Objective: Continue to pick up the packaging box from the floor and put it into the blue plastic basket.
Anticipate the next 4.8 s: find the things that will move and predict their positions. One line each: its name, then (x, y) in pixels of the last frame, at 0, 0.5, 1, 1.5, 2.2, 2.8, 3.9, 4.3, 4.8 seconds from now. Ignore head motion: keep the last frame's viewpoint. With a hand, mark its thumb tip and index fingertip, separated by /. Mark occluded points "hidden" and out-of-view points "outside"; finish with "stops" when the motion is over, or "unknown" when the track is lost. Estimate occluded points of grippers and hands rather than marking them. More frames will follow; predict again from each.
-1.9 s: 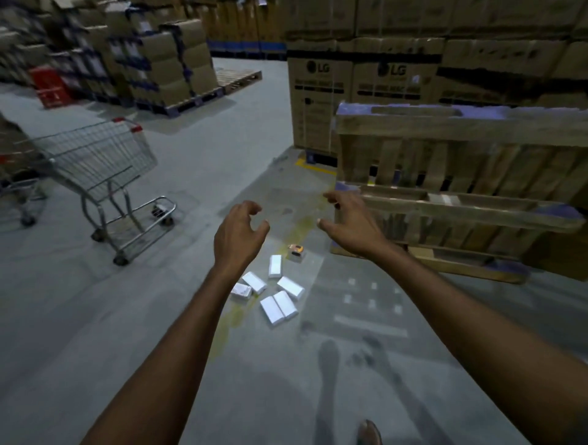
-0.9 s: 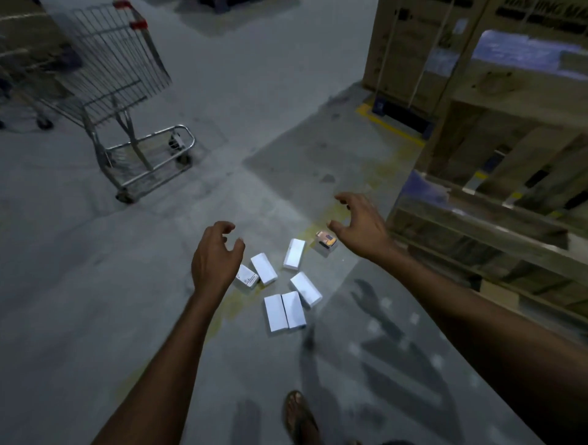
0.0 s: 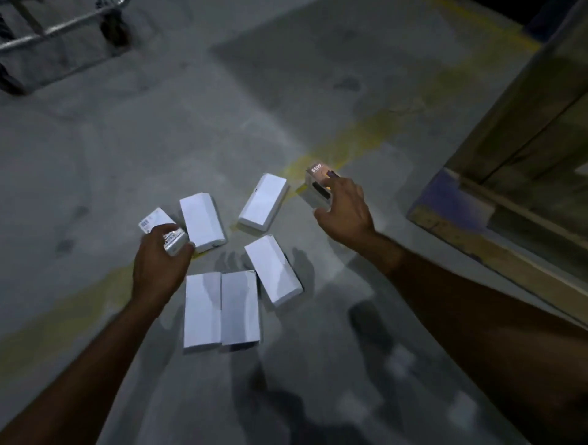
orange and white 65W charger box: (163, 231) (163, 231) (161, 229) (162, 228) (166, 229) (152, 214) hidden hidden hidden
orange and white 65W charger box: (322, 180) (318, 180) (317, 179) (290, 184) (249, 198) (220, 193) hidden hidden hidden
left hand: (192, 246)/(179, 229) (205, 236)/(184, 230) (202, 241)/(178, 229) (193, 239)/(173, 232) (190, 237)/(169, 234) (147, 226)/(130, 223) unknown
right hand: (321, 213)/(324, 187) (321, 205)/(327, 178) (318, 199)/(326, 177) (291, 203)/(301, 179) (256, 218)/(260, 191) (225, 208)/(228, 179) unknown

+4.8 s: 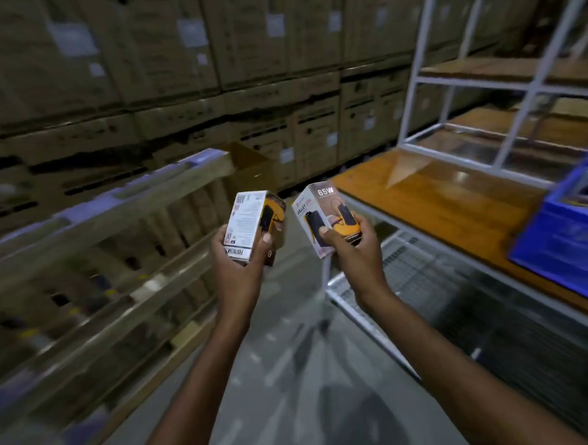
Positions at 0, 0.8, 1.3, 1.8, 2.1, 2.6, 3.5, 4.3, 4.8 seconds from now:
orange and white 65W charger box: (254, 227) (582, 150) outside outside outside outside hidden hidden hidden
orange and white 65W charger box: (326, 217) outside outside outside outside outside hidden hidden hidden
left hand: (276, 235)/(242, 222) (582, 175)/(541, 149) outside outside outside (554, 189)/(543, 180) (163, 433)/(146, 415) outside outside
right hand: (333, 228)/(347, 213) outside outside outside outside outside (222, 382)/(223, 356) outside outside

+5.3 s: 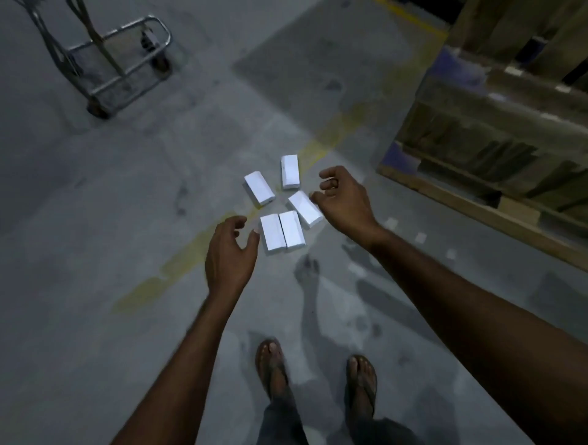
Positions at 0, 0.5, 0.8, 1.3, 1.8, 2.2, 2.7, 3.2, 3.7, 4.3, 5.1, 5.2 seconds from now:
plain white box: (273, 232) (273, 232) (273, 232) (273, 232) (271, 231) (262, 219) (254, 197) outside hidden hidden hidden hidden
plain white box: (292, 229) (292, 229) (292, 229) (292, 228) (290, 225) (287, 213) (299, 191) outside hidden hidden hidden hidden
left hand: (253, 231)/(244, 220) (270, 259)/(265, 249) (274, 253)/(268, 244) (281, 244)/(272, 235) (283, 243)/(267, 232) (275, 237)/(259, 225) (270, 217)/(249, 198) (356, 56)/outside unknown
right hand: (312, 195)/(321, 178) (297, 242)/(301, 229) (295, 248)/(298, 232) (289, 243)/(294, 228) (286, 240)/(297, 223) (284, 231)/(297, 212) (294, 209)/(314, 184) (500, 56)/outside unknown

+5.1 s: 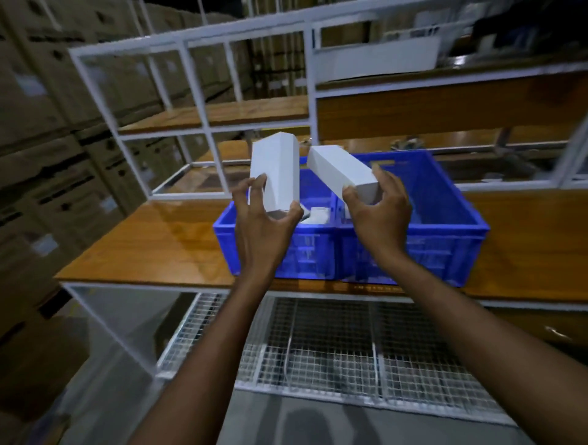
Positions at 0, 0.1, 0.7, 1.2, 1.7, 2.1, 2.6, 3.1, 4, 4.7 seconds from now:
plain white box: (276, 172) (308, 166) (378, 182) (376, 222) (376, 222) (376, 222) hidden hidden hidden hidden
plain white box: (343, 172) (373, 169) (407, 185) (419, 222) (419, 222) (419, 222) hidden hidden hidden hidden
left hand: (301, 202)/(272, 176) (327, 193)/(299, 170) (389, 191)/(363, 186) (381, 201)/(364, 197) (335, 190)/(329, 190) (266, 281)/(255, 281) outside unknown
right hand: (354, 183)/(381, 162) (377, 176)/(404, 159) (408, 176)/(419, 181) (414, 187)/(422, 202) (368, 183)/(366, 183) (300, 257)/(294, 250) outside unknown

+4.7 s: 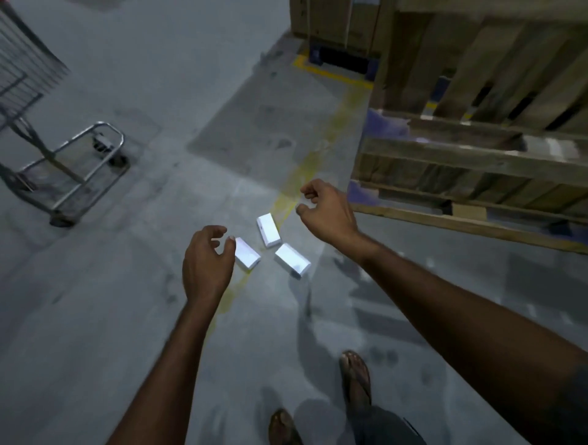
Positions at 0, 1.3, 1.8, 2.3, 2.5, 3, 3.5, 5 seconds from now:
plain white box: (245, 253) (244, 250) (251, 260) (262, 227) (281, 193) outside hidden hidden
plain white box: (292, 260) (287, 255) (287, 251) (309, 223) (342, 198) outside hidden hidden
left hand: (229, 235)/(224, 230) (263, 251)/(249, 249) (263, 265)/(248, 259) (280, 242)/(262, 231) (303, 218)/(280, 199) outside unknown
right hand: (299, 207)/(304, 193) (287, 268)/(291, 251) (286, 265)/(295, 248) (308, 239)/(325, 218) (339, 218)/(362, 197) outside unknown

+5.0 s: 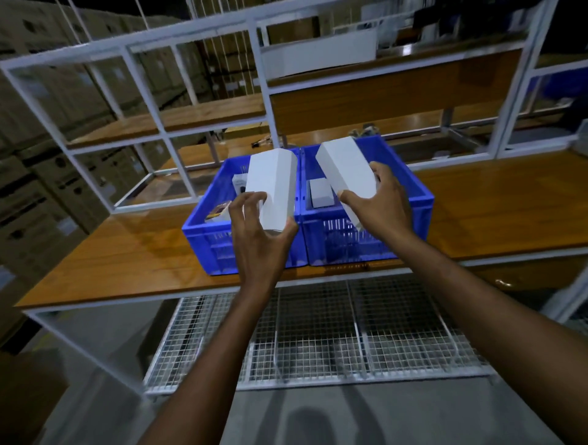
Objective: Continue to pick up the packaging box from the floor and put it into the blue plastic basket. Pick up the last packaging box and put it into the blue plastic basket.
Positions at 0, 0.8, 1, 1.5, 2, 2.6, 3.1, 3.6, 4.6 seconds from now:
plain white box: (272, 188) (335, 136) (335, 138) (339, 173) (350, 210) (370, 196) (370, 196) hidden hidden
plain white box: (347, 174) (380, 138) (374, 140) (372, 173) (368, 196) (362, 193) (362, 193) hidden hidden
left hand: (293, 219)/(265, 197) (330, 146)/(324, 150) (336, 143)/(328, 149) (349, 177)/(334, 176) (348, 196)/(344, 198) (320, 187)/(314, 185) (225, 400)/(198, 404) unknown
right hand: (341, 192)/(371, 166) (384, 127)/(379, 138) (365, 134)/(369, 142) (357, 172)/(368, 175) (361, 181)/(371, 184) (337, 170)/(335, 162) (255, 337)/(240, 309) unknown

